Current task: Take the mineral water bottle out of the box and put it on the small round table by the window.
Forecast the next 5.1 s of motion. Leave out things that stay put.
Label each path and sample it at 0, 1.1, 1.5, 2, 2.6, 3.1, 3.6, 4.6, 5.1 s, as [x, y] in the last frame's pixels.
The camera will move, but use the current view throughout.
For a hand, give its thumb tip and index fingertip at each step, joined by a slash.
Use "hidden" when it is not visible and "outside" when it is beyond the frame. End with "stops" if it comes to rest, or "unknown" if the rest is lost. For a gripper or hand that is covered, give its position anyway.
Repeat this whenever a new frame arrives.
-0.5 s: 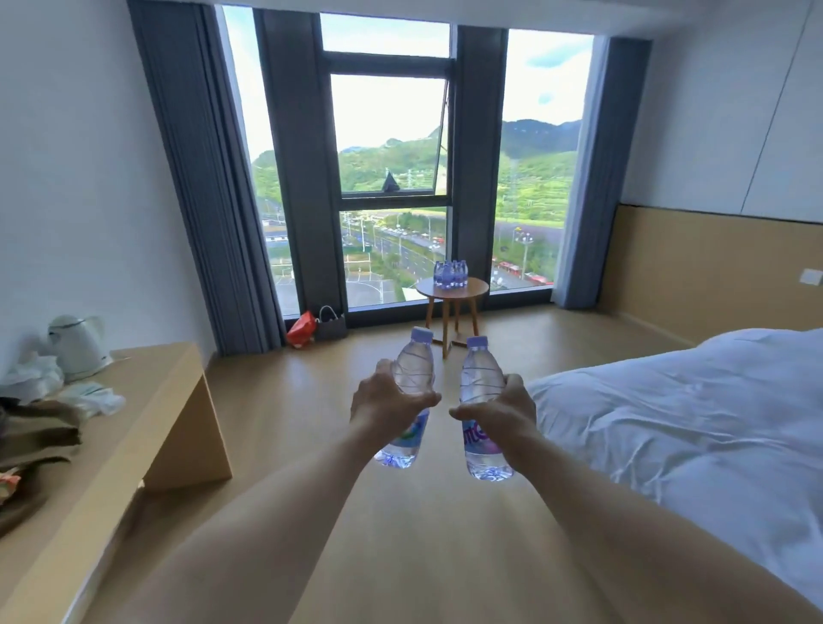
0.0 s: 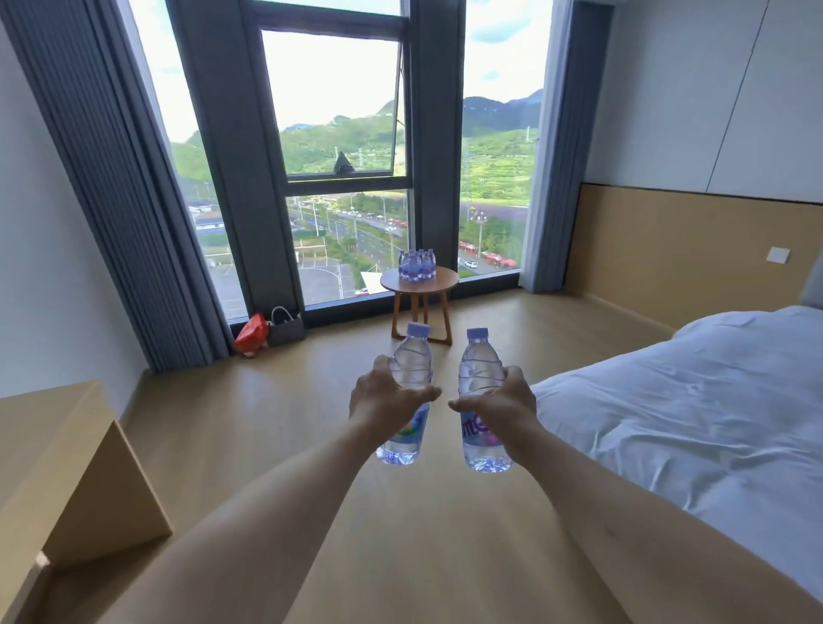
clear water bottle with purple cap: [406, 395] [406, 258] [404, 251] [406, 237] [406, 227] [405, 238] [408, 258] [417, 260] [417, 263]
clear water bottle with purple cap: [484, 401] [438, 258] [433, 253] [429, 238] [424, 230] [422, 239] [423, 259] stops
left hand: [438, 382]/[400, 368] [421, 251]/[405, 250] [416, 244]/[403, 244] [418, 233]/[407, 232] [415, 215]/[405, 220] [411, 230]/[403, 233] [413, 255]/[406, 259] [422, 259]/[414, 266] [405, 273]/[402, 273]
right hand: [446, 398]/[490, 373] [422, 257]/[440, 250] [420, 252]/[434, 247] [420, 238]/[429, 232] [417, 216]/[424, 225] [416, 229]/[422, 236] [419, 257]/[424, 258] [414, 255]/[419, 260] [417, 262]/[419, 262]

